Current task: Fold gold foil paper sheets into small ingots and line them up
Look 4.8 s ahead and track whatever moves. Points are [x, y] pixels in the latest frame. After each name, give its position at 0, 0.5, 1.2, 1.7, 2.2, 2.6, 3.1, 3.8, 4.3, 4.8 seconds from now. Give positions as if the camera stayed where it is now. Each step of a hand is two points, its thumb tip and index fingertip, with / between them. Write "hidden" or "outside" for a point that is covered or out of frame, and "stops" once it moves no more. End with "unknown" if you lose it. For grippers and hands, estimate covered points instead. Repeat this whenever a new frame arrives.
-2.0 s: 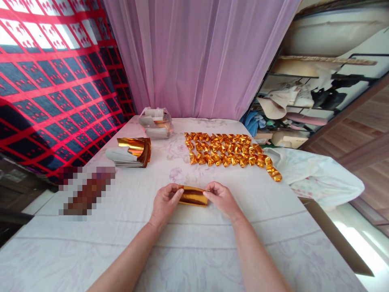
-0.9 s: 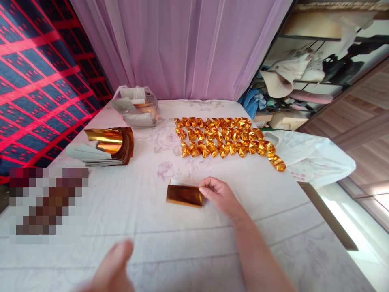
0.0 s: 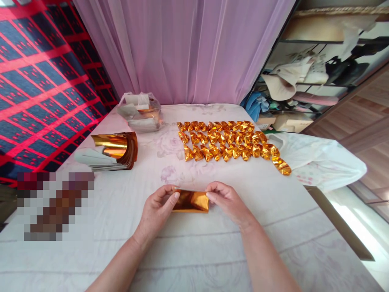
left hand: [178, 194]/[177, 191] [178, 193]/[175, 197] [176, 193]/[173, 195] [177, 194]/[173, 197] [175, 194]/[173, 197] [174, 195]/[174, 197] [174, 196]/[176, 192] [193, 220]/[195, 197] [195, 222]/[192, 200] [195, 220]/[193, 201]

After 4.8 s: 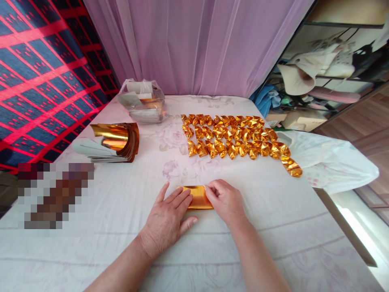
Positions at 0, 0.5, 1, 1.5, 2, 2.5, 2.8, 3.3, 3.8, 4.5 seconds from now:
right hand: [209, 187]/[208, 193] [209, 187]/[208, 193] [209, 187]/[208, 193] [209, 188]/[207, 187] [211, 190]/[203, 189] [206, 199]/[203, 191] [204, 203]/[202, 191] [208, 207]/[201, 192] [213, 209]/[201, 195] [219, 209]/[203, 199]

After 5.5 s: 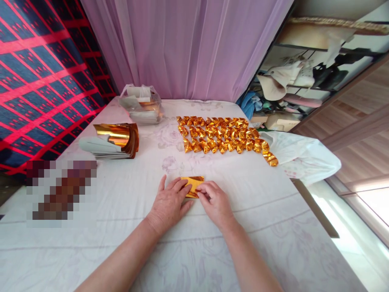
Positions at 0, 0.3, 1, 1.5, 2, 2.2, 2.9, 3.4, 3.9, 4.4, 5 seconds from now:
left hand: [191, 199]/[192, 188] [191, 200]/[192, 187] [191, 200]/[192, 187] [191, 200]/[192, 188] [191, 200]/[191, 187] [190, 200]/[191, 187] [183, 206]/[188, 197] [176, 207]/[184, 197] [169, 210]/[177, 197] [181, 212]/[186, 199] [181, 212]/[186, 199]
right hand: [200, 192]/[196, 191] [199, 193]/[194, 193] [195, 195]/[194, 196] [204, 195]/[194, 196] [201, 192]/[195, 192] [199, 192]/[192, 189] [198, 191]/[191, 187] [199, 191]/[192, 187] [199, 192]/[192, 189] [193, 193]/[194, 194] [190, 195]/[193, 194]

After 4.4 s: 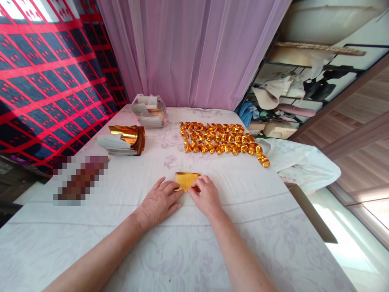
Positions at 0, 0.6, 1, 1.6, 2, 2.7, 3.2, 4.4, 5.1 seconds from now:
left hand: [179, 203]/[184, 192] [179, 203]/[184, 192] [180, 203]/[183, 194] [178, 203]/[181, 194] [175, 203]/[177, 194] [175, 203]/[176, 196] [175, 203]/[177, 194] stops
right hand: [191, 188]/[192, 188] [189, 189]/[191, 189] [195, 191]/[192, 189] [195, 190]/[192, 191] [192, 189]/[191, 191] [190, 189]/[191, 191] [200, 191]/[202, 192] [185, 194]/[181, 193] [187, 195]/[183, 195]

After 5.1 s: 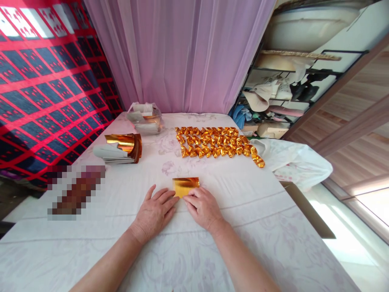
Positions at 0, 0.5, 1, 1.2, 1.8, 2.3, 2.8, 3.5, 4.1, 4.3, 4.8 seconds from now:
left hand: [174, 207]/[179, 199] [174, 206]/[179, 199] [171, 206]/[177, 200] [171, 206]/[176, 201] [166, 204]/[170, 200] [167, 207]/[173, 201] [188, 219]/[188, 198] [181, 210]/[185, 198] [178, 196]/[180, 194] stops
right hand: [186, 201]/[182, 201] [202, 200]/[197, 196] [201, 199]/[196, 197] [201, 199]/[196, 197] [200, 200]/[195, 198] [202, 201]/[196, 197] [196, 196]/[198, 199] [200, 193]/[198, 196] [199, 197]/[195, 193] [200, 197]/[195, 193] [200, 193]/[197, 194]

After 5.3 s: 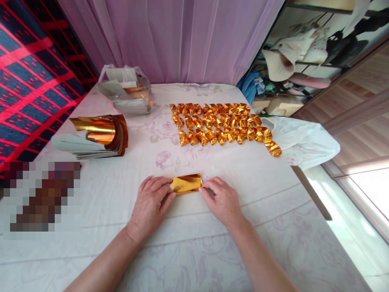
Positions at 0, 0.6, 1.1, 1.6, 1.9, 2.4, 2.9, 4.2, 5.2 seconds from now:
left hand: [173, 192]/[173, 195] [173, 191]/[172, 195] [172, 190]/[173, 189] [195, 215]/[195, 197] [198, 222]/[194, 196] stops

